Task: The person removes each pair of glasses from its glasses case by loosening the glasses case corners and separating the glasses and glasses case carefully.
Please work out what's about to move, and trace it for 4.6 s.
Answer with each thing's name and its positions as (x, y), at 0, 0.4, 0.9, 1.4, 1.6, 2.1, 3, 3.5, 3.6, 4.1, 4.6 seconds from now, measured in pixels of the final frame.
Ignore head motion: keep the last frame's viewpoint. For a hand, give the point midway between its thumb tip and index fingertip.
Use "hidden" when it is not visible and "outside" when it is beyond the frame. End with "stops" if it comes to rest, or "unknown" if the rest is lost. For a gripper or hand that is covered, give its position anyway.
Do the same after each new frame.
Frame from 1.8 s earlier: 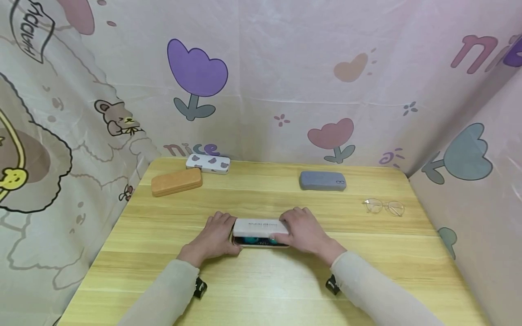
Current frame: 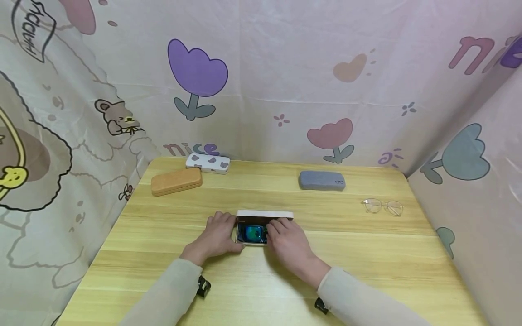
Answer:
sunglasses with green arms: (264, 234) (264, 234) (265, 233) (264, 233) (264, 231) (267, 231) (325, 228) (345, 223) (349, 222) (366, 222) (386, 221)
right hand: (263, 232) (263, 231) (261, 230) (263, 232) (263, 233) (267, 236) (323, 230) (343, 225) (346, 224) (363, 223) (384, 220)

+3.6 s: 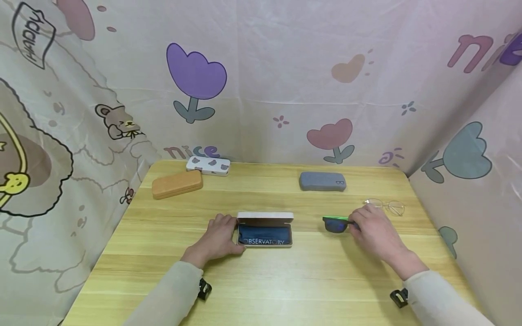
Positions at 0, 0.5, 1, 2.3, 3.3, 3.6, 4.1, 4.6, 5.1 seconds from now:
sunglasses with green arms: (349, 223) (367, 222) (387, 221) (394, 221) stops
right hand: (347, 225) (365, 223) (385, 220) (349, 207) (281, 219) (282, 222) (282, 226) (282, 231) (280, 243)

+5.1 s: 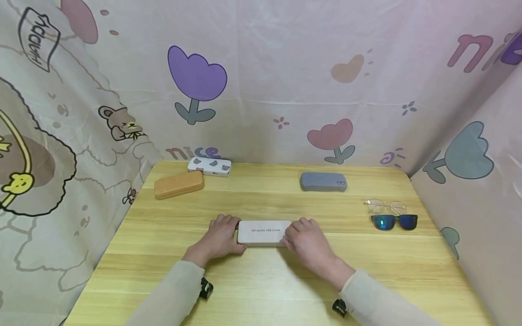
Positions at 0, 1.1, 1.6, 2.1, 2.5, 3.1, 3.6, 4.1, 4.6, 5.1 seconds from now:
white glasses case with lettering: (265, 233) (281, 219) (307, 210) (319, 204) (325, 200) stops
orange glasses case: (179, 185) (179, 185) (179, 185) (179, 185) (179, 185) (179, 185) (179, 185) (179, 183) (179, 184) (190, 186)
left hand: (238, 236) (257, 235) (283, 226) (295, 218) (303, 213) (289, 204) (220, 186) (177, 186) (176, 190) (185, 194)
right hand: (280, 243) (291, 232) (301, 225) (314, 215) (321, 212) (317, 211) stops

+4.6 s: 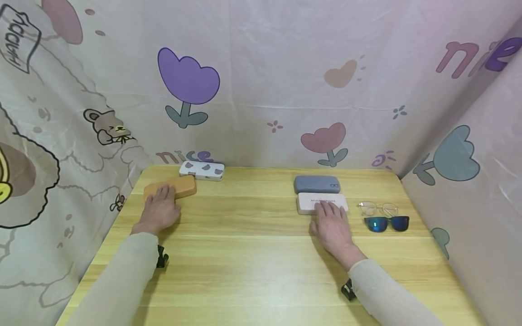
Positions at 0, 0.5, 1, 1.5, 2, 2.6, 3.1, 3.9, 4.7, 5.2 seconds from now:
orange glasses case: (170, 189) (182, 191) (199, 200) (219, 210) (241, 226) (248, 240) (252, 243) stops
left hand: (167, 195) (177, 199) (194, 208) (214, 224) (230, 238) (241, 249) (227, 247) stops
right hand: (311, 214) (310, 214) (303, 213) (285, 216) (257, 230) (254, 243) (256, 248) (256, 248) (261, 248) (261, 248)

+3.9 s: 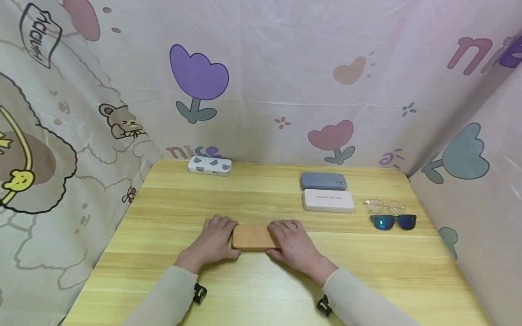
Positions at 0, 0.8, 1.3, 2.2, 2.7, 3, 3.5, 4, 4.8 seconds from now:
right hand: (262, 242) (266, 242) (267, 242) (267, 240) (267, 233) (271, 219) (279, 223) (279, 241) (260, 236)

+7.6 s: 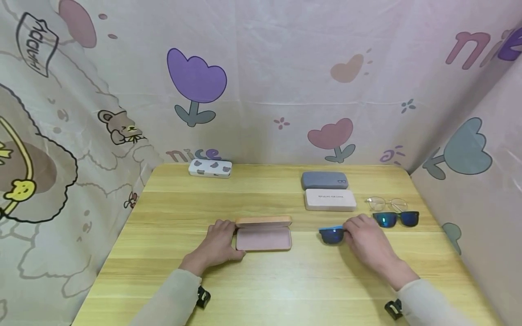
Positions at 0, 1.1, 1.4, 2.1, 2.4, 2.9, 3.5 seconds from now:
sunglasses with blue arms: (346, 234) (401, 235) (405, 235) stops
right hand: (341, 233) (403, 228) (410, 232) (358, 218) (308, 217) (276, 222) (275, 223)

